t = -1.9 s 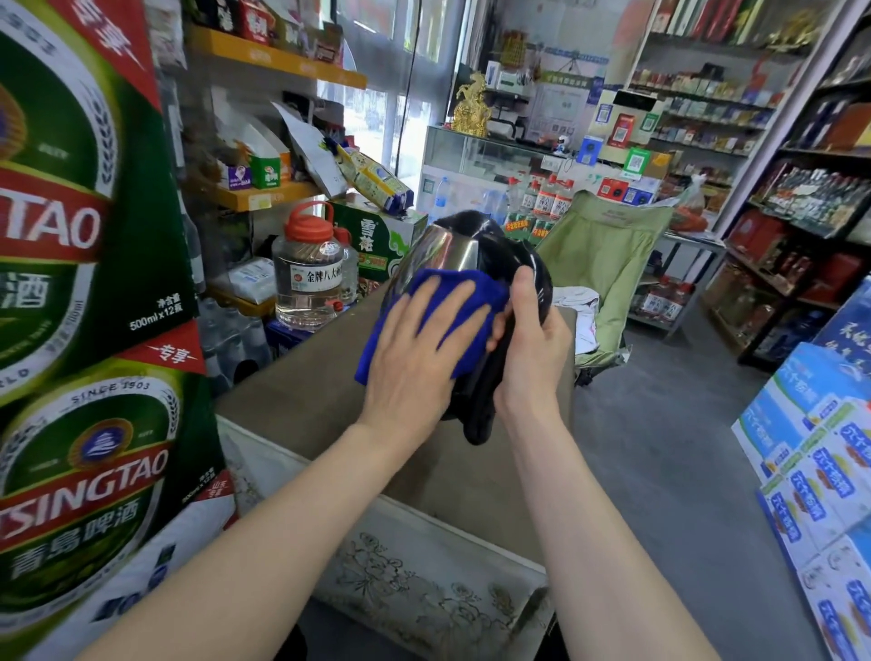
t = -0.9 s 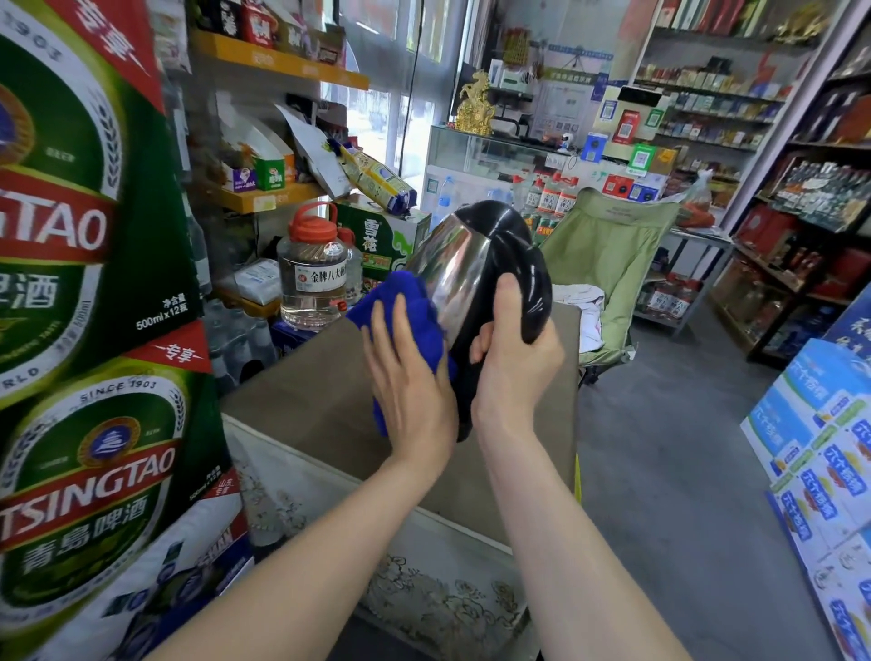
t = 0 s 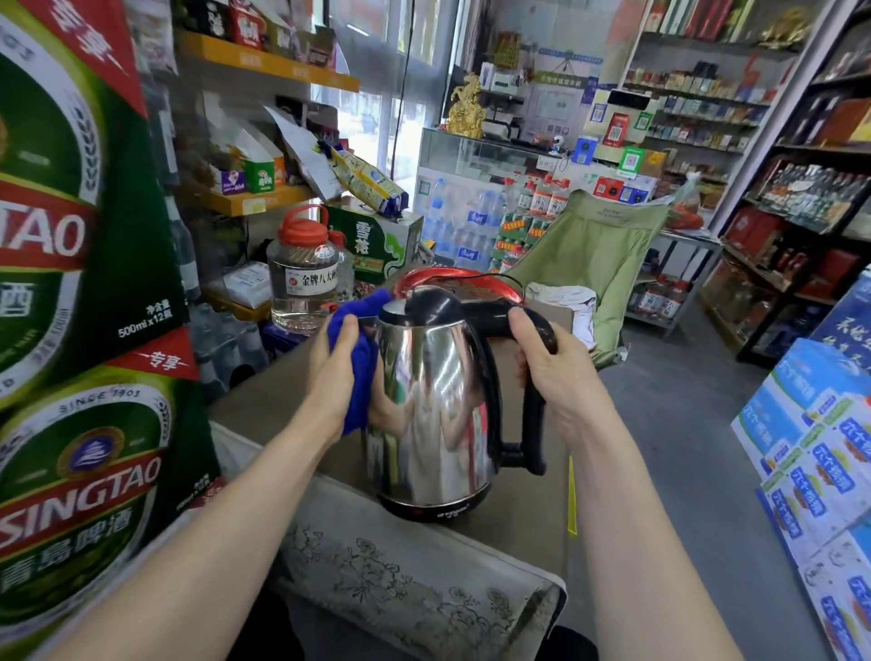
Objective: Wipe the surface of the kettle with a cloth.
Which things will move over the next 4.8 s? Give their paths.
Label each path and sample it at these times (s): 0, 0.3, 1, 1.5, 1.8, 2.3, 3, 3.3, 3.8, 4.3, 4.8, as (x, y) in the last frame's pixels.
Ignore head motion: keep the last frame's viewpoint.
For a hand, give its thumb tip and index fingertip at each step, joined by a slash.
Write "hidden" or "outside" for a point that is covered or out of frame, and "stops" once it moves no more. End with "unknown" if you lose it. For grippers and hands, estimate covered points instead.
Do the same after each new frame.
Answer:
steel electric kettle with black handle: (435, 402) (435, 375) (439, 355) (457, 349) (447, 348) (456, 353) (460, 365) stops
blue cloth: (358, 354) (363, 318) (365, 350) (430, 358) (461, 401) (482, 440) (482, 419) (482, 393) (524, 329) (496, 306) (536, 415)
left hand: (353, 313)/(367, 308) (357, 306)/(351, 285) (361, 313)/(368, 323) (434, 407)/(454, 343) (459, 430)/(484, 401) (462, 450)/(493, 401) (461, 371)/(476, 283) (462, 377)/(475, 283) (465, 385)/(489, 294) stops
right hand: (513, 309)/(514, 338) (529, 306)/(525, 333) (548, 278)/(541, 303) (524, 323)/(532, 357) (526, 331)/(528, 354) (486, 403)/(483, 390) (490, 414)/(499, 389) (493, 409)/(506, 387) (525, 348)/(522, 312) (493, 303)/(507, 300) (571, 362)/(547, 376)

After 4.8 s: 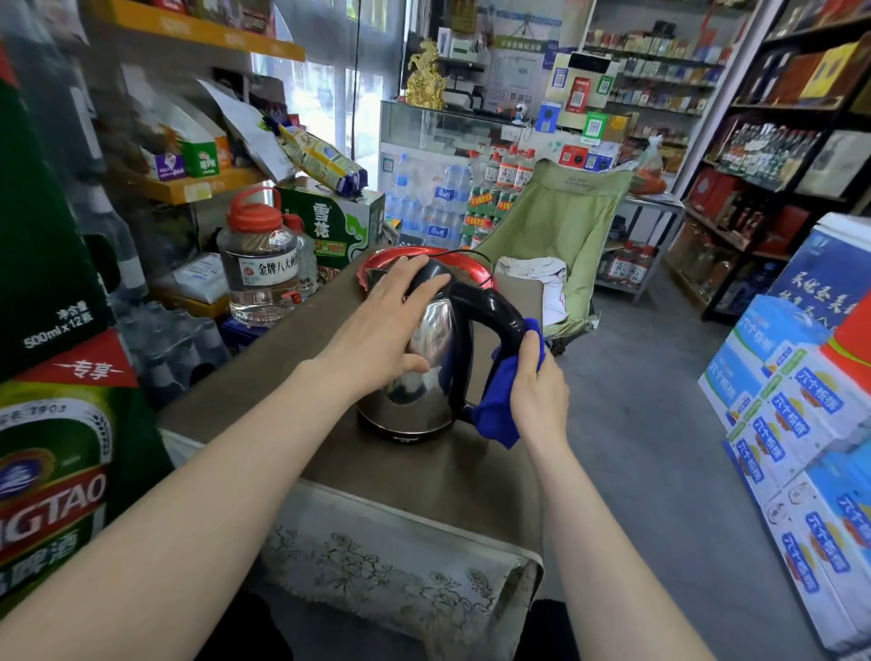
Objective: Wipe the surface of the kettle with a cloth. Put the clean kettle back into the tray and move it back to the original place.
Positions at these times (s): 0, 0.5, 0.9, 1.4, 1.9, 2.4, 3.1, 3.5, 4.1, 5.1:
steel electric kettle with black handle: (422, 354) (424, 356) (417, 343) (402, 348) (402, 334) (401, 338) (403, 327) (401, 290) (418, 267) (409, 335)
blue cloth: (505, 393) (499, 390) (437, 434) (445, 298) (392, 353) (387, 409) (397, 392) (380, 391) (453, 294) (476, 452)
left hand: (430, 365)/(443, 270) (428, 367)/(443, 271) (413, 308)/(418, 264) (401, 342)/(391, 268) (374, 343)/(382, 283) (374, 338)/(378, 275) (376, 308)/(373, 321) (341, 238)/(348, 253) (336, 218)/(347, 241) (318, 241)/(329, 274)
right hand: (537, 336)/(515, 352) (532, 342)/(508, 358) (450, 393)/(434, 401) (435, 309)/(455, 301) (416, 389)/(396, 358) (404, 447)/(382, 423) (401, 436)/(394, 389) (397, 426)/(372, 378) (444, 312)/(462, 272) (493, 319)/(481, 319)

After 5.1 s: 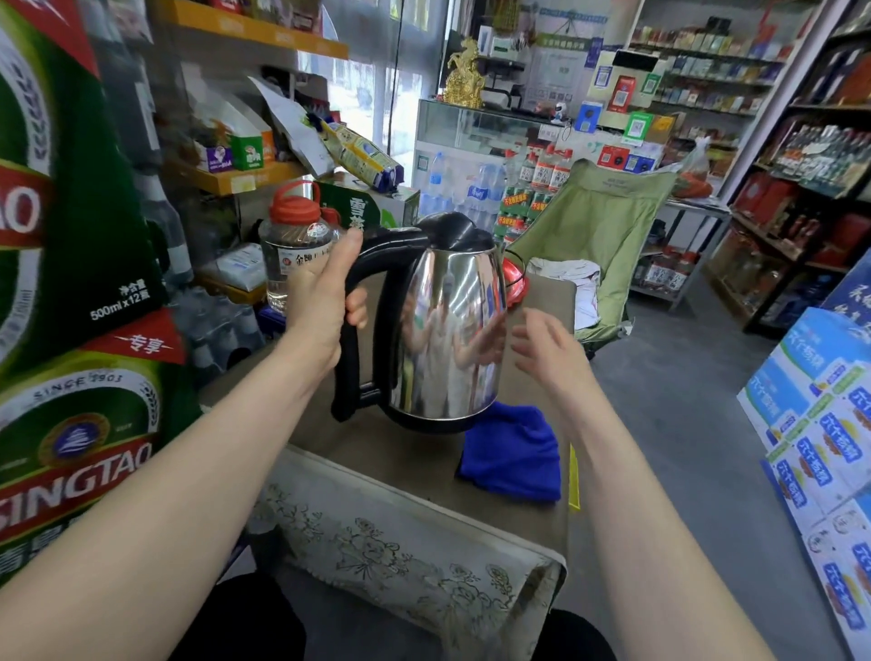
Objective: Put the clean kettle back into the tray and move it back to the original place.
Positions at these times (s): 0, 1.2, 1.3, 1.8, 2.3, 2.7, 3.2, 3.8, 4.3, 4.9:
steel electric kettle with black handle: (442, 327) (497, 215) (498, 216) (474, 199) (463, 205) (462, 202) (459, 207) (464, 207) (453, 219) (453, 227)
round red tray: (510, 284) (510, 284) (510, 284) (510, 284) (510, 284) (510, 284) (510, 284) (510, 284) (510, 284) (470, 262)
left hand: (360, 230)/(369, 262) (462, 186)/(456, 180) (464, 187)/(458, 181) (445, 186)/(437, 181) (435, 190)/(425, 186) (430, 195)/(421, 186) (423, 212)/(416, 202) (431, 208)/(420, 198) (411, 223)/(400, 208) (412, 234)/(399, 219)
right hand: (527, 315)/(514, 315) (545, 223)/(532, 202) (541, 224)/(528, 209) (503, 194)/(489, 187) (491, 197)/(477, 192) (488, 196)/(476, 186) (484, 193)/(476, 200) (490, 191)/(479, 205) (481, 205)/(467, 213) (510, 247)/(511, 244)

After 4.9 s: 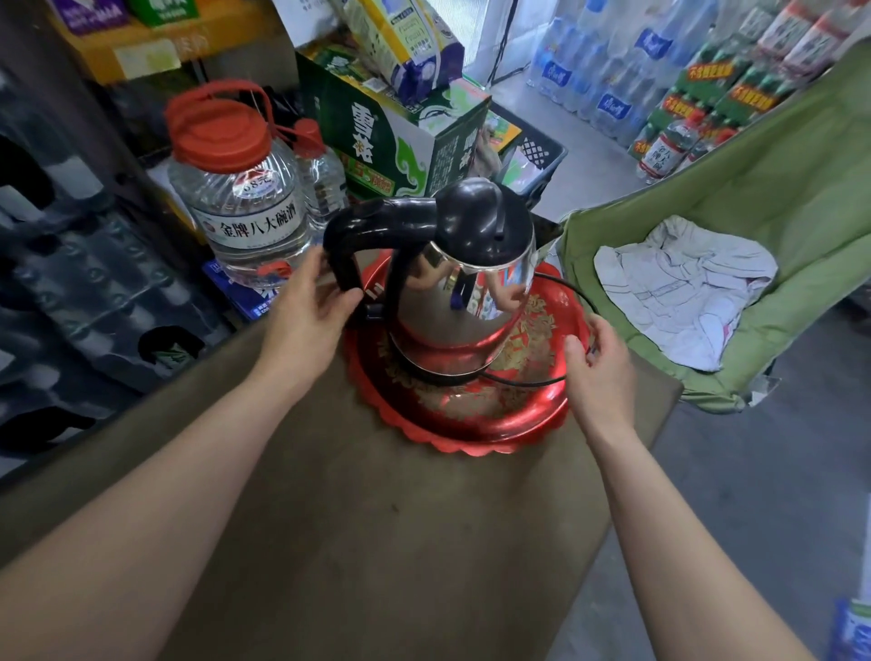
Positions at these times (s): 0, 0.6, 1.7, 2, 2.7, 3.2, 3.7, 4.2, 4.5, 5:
steel electric kettle with black handle: (456, 282) (486, 284) (479, 412) (431, 532) hidden hidden hidden hidden hidden hidden
round red tray: (467, 358) (469, 354) (446, 485) (398, 622) outside hidden hidden hidden hidden hidden
black kettle base with cord: (440, 371) (475, 369) (444, 581) outside hidden hidden hidden hidden hidden hidden
left hand: (357, 290)/(346, 246) (389, 302)/(379, 256) (302, 472)/(280, 424) outside/(140, 579) unknown
right hand: (568, 337)/(581, 314) (580, 364)/(569, 357) (598, 473)/(594, 454) (621, 616)/(614, 574) outside unknown

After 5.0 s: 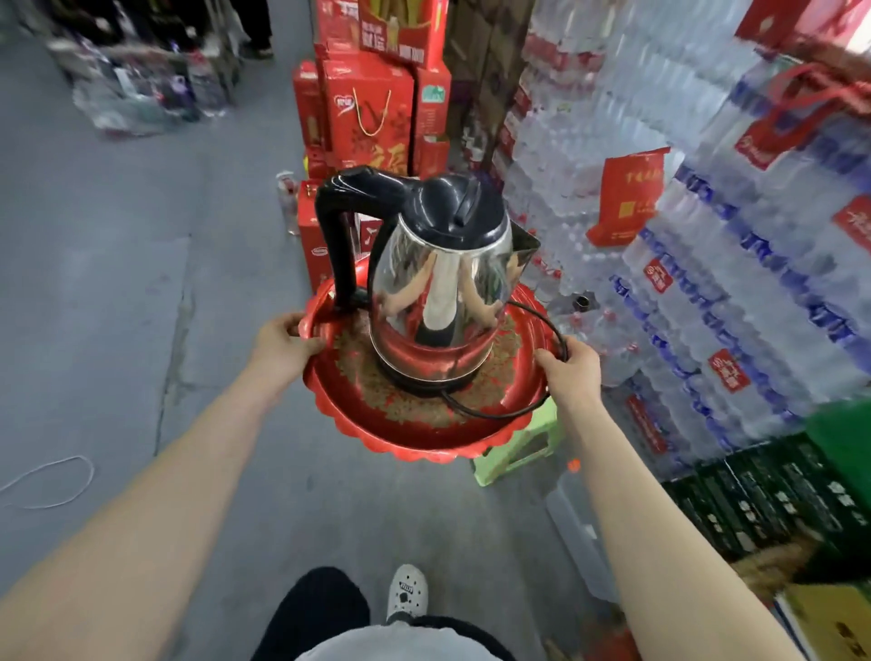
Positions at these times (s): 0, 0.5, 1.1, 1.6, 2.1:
steel electric kettle with black handle: (438, 282) (404, 174) (411, 166) (405, 188) (402, 189)
round red tray: (426, 357) (392, 220) (401, 184) (398, 198) (393, 200)
black kettle base with cord: (425, 382) (389, 234) (399, 192) (396, 209) (391, 211)
left hand: (328, 340)/(322, 325) (323, 198)/(321, 187) (357, 169)/(354, 163) (362, 188)/(359, 182) (360, 190)/(357, 185)
right hand: (541, 355)/(537, 347) (471, 222)/(474, 218) (454, 188)/(459, 186) (439, 205)/(445, 205) (435, 209)/(446, 208)

